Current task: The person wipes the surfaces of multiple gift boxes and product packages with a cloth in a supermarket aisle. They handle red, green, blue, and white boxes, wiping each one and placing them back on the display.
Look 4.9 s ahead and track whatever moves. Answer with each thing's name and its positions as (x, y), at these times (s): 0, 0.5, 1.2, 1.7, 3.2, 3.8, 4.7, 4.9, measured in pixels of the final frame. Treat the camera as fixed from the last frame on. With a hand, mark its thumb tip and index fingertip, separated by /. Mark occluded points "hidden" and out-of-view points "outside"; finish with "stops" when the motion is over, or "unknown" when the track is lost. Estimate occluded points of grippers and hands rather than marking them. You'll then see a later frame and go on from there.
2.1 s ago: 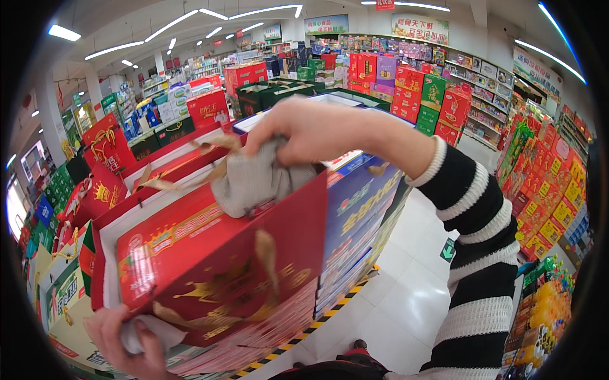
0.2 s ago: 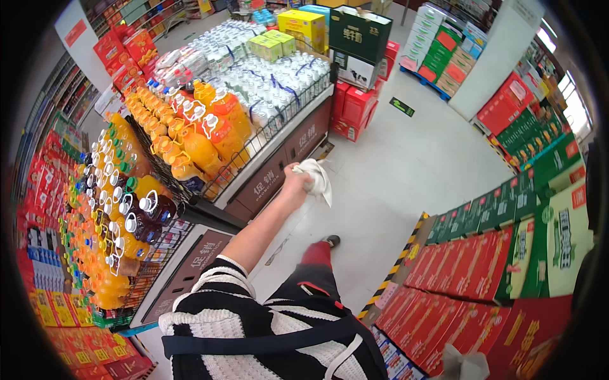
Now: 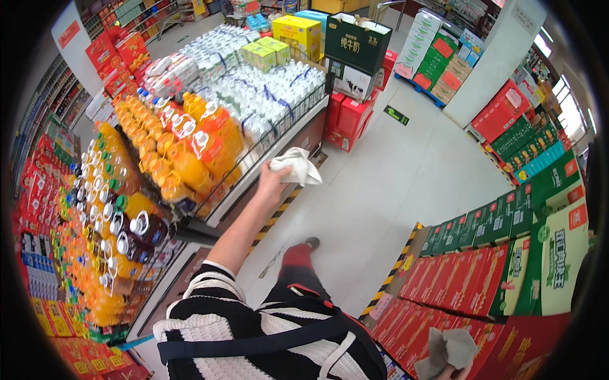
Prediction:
grey cloth: (447, 351) (421, 241) (437, 268) hidden hidden hidden hidden hidden
left hand: (290, 168)/(277, 158) (240, 158)/(242, 152) (313, 114)/(311, 104) (463, 357)/(480, 360) unknown
right hand: (456, 353)/(466, 340) (434, 249)/(441, 234) (435, 276)/(452, 263) unknown

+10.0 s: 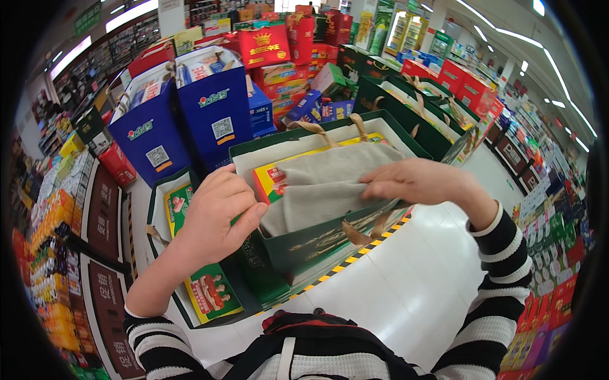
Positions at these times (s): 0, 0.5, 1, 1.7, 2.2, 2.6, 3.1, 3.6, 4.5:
grey cloth: (324, 185) (284, 170) (341, 151) (381, 157) (332, 193) (447, 91) (431, 125) (382, 102) (399, 118)
left hand: (261, 209)/(254, 207) (258, 213)/(252, 213) (261, 219)/(253, 217) (285, 216)/(271, 213) (284, 211)/(269, 211) (237, 215)/(236, 216) (418, 261)/(420, 248) (446, 175)/(453, 145) (436, 166)/(444, 155)
right hand: (376, 189)/(370, 190) (294, 224)/(272, 212) (369, 178)/(370, 171) (397, 167)/(391, 155) (365, 211)/(355, 205) (470, 105)/(470, 95) (443, 144)/(428, 135) (373, 101)/(370, 102) (400, 130)/(391, 127)

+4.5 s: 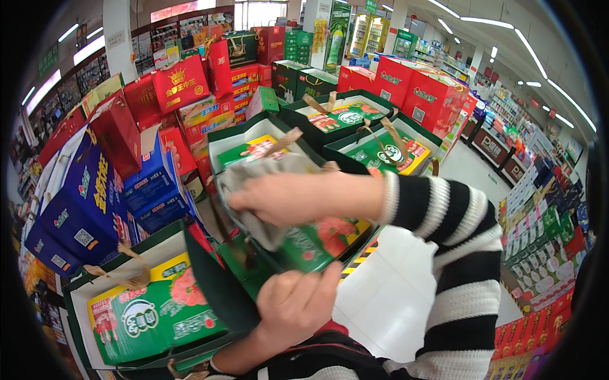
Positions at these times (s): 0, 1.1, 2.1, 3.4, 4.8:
grey cloth: (262, 195) (295, 118) (376, 101) (396, 136) (339, 356)
left hand: (322, 279)/(331, 266) (315, 265)/(315, 255) (317, 274)/(319, 263) (324, 254)/(325, 247) (318, 364)/(302, 352)
right hand: (260, 217)/(247, 213) (313, 136)/(293, 136) (408, 105)/(393, 92) (401, 138)/(394, 131) (347, 364)/(347, 360)

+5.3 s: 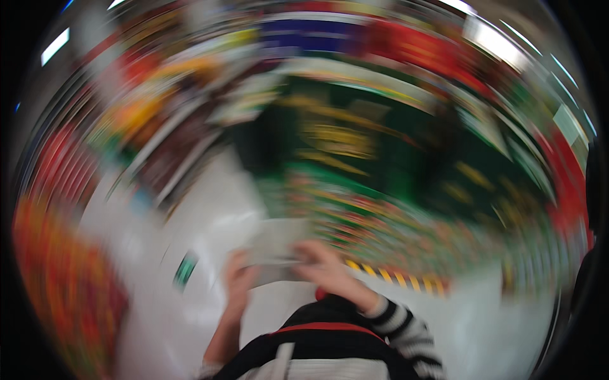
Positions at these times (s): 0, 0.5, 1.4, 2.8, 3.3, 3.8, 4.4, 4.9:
grey cloth: (278, 249) (196, 258) (151, 194) (201, 86) (228, 61) (242, 52) (242, 44) (238, 42)
left hand: (251, 264)/(251, 252) (187, 259)/(185, 252) (141, 196)/(141, 195) (190, 96)/(196, 101) (219, 64)/(222, 67) (231, 60)/(235, 60) (235, 46)/(236, 49) (239, 41)/(238, 44)
right hand: (294, 268)/(292, 245) (212, 254)/(207, 248) (155, 190)/(154, 189) (210, 71)/(211, 72) (241, 52)/(244, 52) (252, 45)/(252, 44) (251, 39)/(252, 40) (243, 40)/(240, 40)

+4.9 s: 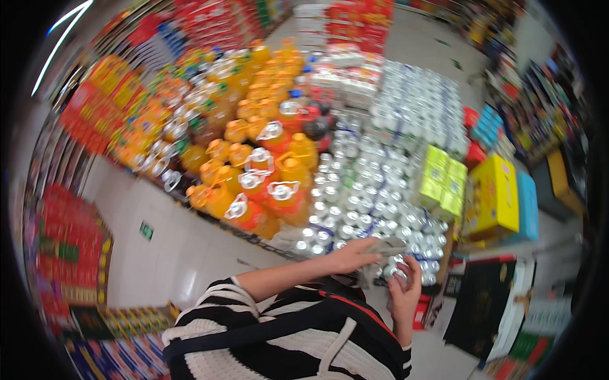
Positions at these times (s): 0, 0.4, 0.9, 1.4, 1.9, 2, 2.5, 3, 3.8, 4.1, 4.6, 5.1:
grey cloth: (383, 256) (369, 255) (427, 251) (349, 240) (416, 215) (445, 184) (425, 191) (515, 319) (511, 281) (498, 308) (498, 303) (508, 338)
left hand: (381, 263)/(385, 251) (372, 266)/(379, 250) (324, 263)/(328, 262) (331, 270)/(333, 267) (338, 260)/(340, 258) (340, 258)/(341, 255) (340, 257)/(343, 256) (437, 281)/(445, 272) (478, 333)/(490, 320) (473, 335)/(484, 324) (478, 320)/(483, 317) (497, 313)/(511, 297)
right hand: (388, 280)/(403, 258) (373, 261)/(383, 239) (416, 265)/(433, 247) (348, 263)/(340, 242) (411, 223)/(418, 214) (429, 204)/(440, 185) (427, 198)/(430, 192) (495, 334)/(509, 322) (496, 308)/(502, 290) (488, 332)/(490, 318) (485, 323)/(486, 316) (499, 353)/(505, 344)

